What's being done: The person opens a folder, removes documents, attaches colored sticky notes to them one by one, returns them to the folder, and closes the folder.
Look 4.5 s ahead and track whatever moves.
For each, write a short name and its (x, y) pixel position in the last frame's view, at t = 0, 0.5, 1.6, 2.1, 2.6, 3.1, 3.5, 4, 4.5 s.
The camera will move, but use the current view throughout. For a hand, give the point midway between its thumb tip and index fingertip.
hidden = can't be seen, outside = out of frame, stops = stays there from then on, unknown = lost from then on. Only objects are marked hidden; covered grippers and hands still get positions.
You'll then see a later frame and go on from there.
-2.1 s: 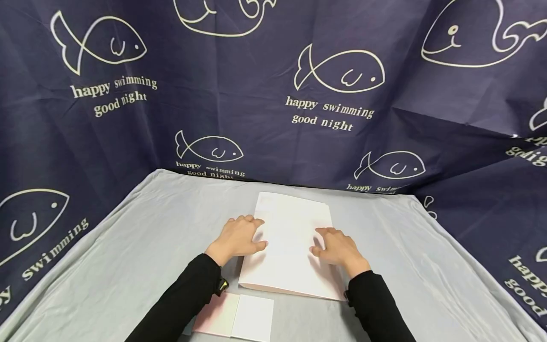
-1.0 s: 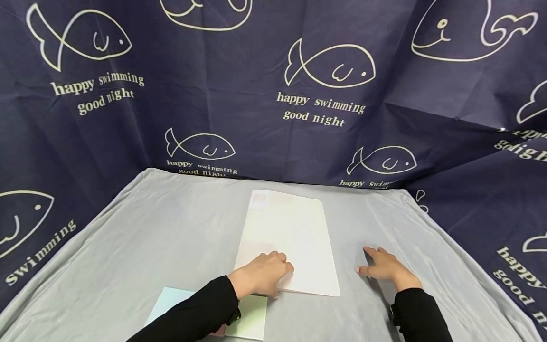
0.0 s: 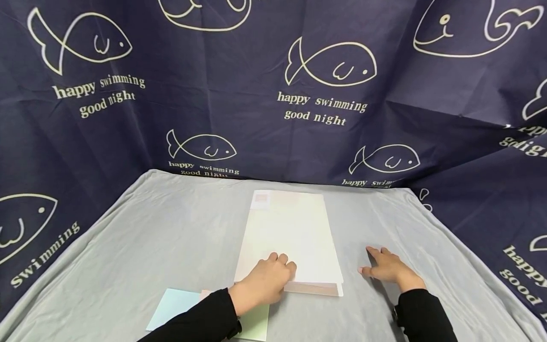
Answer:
pale pink folder: (289, 237) (281, 221) (253, 222) (247, 224) (244, 227) (242, 228) stops
left hand: (281, 282) (266, 255) (225, 254) (212, 252) (194, 245) (188, 245) (194, 244) (196, 253) (191, 257)

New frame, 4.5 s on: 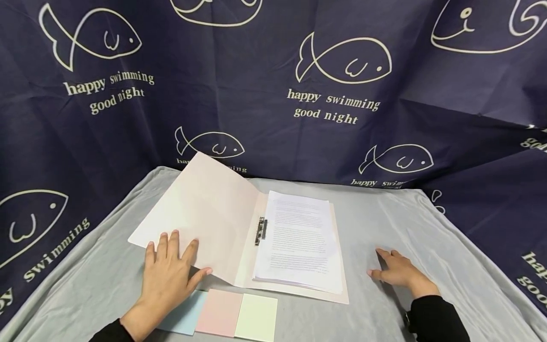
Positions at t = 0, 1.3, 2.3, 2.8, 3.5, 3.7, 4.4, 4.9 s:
left hand: (199, 257) (195, 273) (197, 272) (202, 270) (219, 267) (227, 266) (247, 265) (247, 266)
right hand: (373, 263) (374, 263) (323, 249) (312, 266) (310, 279) stops

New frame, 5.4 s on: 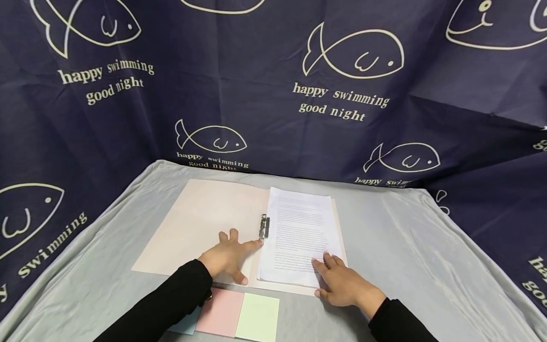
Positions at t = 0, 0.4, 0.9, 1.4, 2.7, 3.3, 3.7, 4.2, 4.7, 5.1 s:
stack of printed documents: (299, 236) (299, 236) (299, 236) (299, 236) (302, 235) (307, 233) (316, 238) (314, 243) stops
left hand: (250, 265) (248, 255) (247, 267) (247, 266) (248, 266) (247, 266) (240, 265) stops
right hand: (312, 281) (312, 279) (314, 278) (322, 258) (334, 246) (339, 242) (348, 247) (349, 259) (352, 256) (316, 265)

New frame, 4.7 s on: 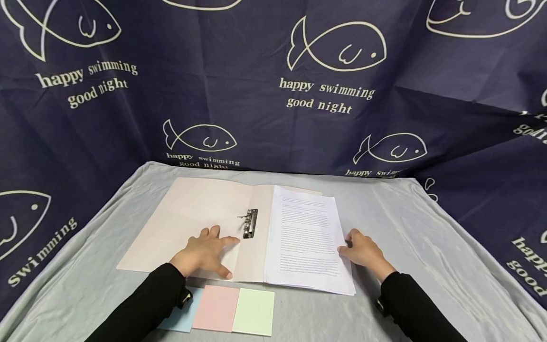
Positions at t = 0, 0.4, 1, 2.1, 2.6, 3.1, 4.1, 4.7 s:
green sticky note pad: (253, 312) (253, 312) (253, 312) (252, 319) (252, 319) (253, 318) (270, 275) (284, 260)
left hand: (230, 261) (230, 261) (230, 263) (228, 263) (228, 263) (228, 263) (231, 260) (266, 263)
right hand: (343, 247) (308, 258) (254, 306) (253, 326) (254, 331) (254, 332) (267, 288) (285, 272)

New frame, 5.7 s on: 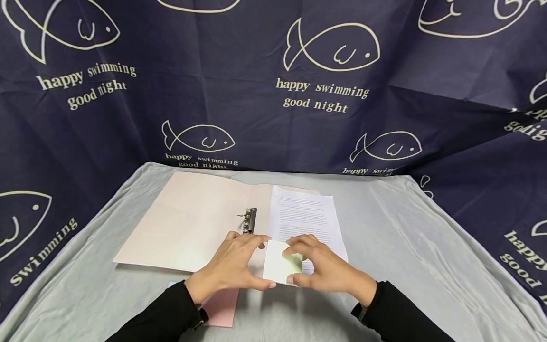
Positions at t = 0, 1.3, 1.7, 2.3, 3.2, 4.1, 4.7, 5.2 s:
green sticky note pad: (283, 262) (282, 260) (281, 258) (280, 254) (275, 250) (270, 251) (270, 254) (268, 256)
single green sticky note: hidden hidden hidden (281, 249) (283, 245) (292, 241) (300, 239) (309, 236)
left hand: (269, 264) (270, 262) (269, 260) (266, 248) (261, 243) (257, 245) (256, 248) (254, 250)
right hand: (283, 272) (279, 270) (283, 269) (285, 265) (287, 258) (304, 248) (313, 244) (321, 241)

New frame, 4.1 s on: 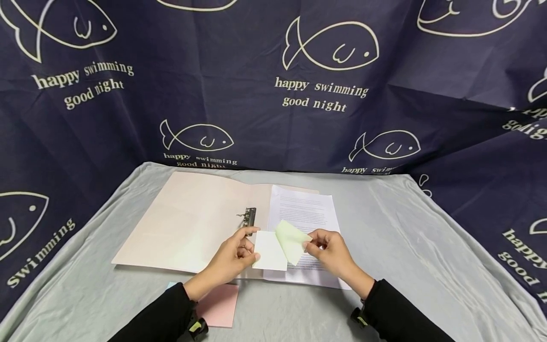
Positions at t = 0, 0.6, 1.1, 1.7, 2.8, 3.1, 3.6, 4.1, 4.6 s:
green sticky note pad: (269, 251) (269, 254) (268, 256) (270, 280) (270, 303) stops
single green sticky note: (291, 240) (300, 239) (309, 236) (308, 233) (308, 230) (309, 229) (308, 229) (308, 227) (306, 222)
left hand: (256, 245) (256, 248) (254, 250) (258, 273) (258, 296) (257, 297) (257, 296) (271, 276) (269, 282)
right hand: (303, 248) (312, 244) (321, 241) (320, 237) (319, 232) (320, 232) (319, 232) (319, 231) (320, 227)

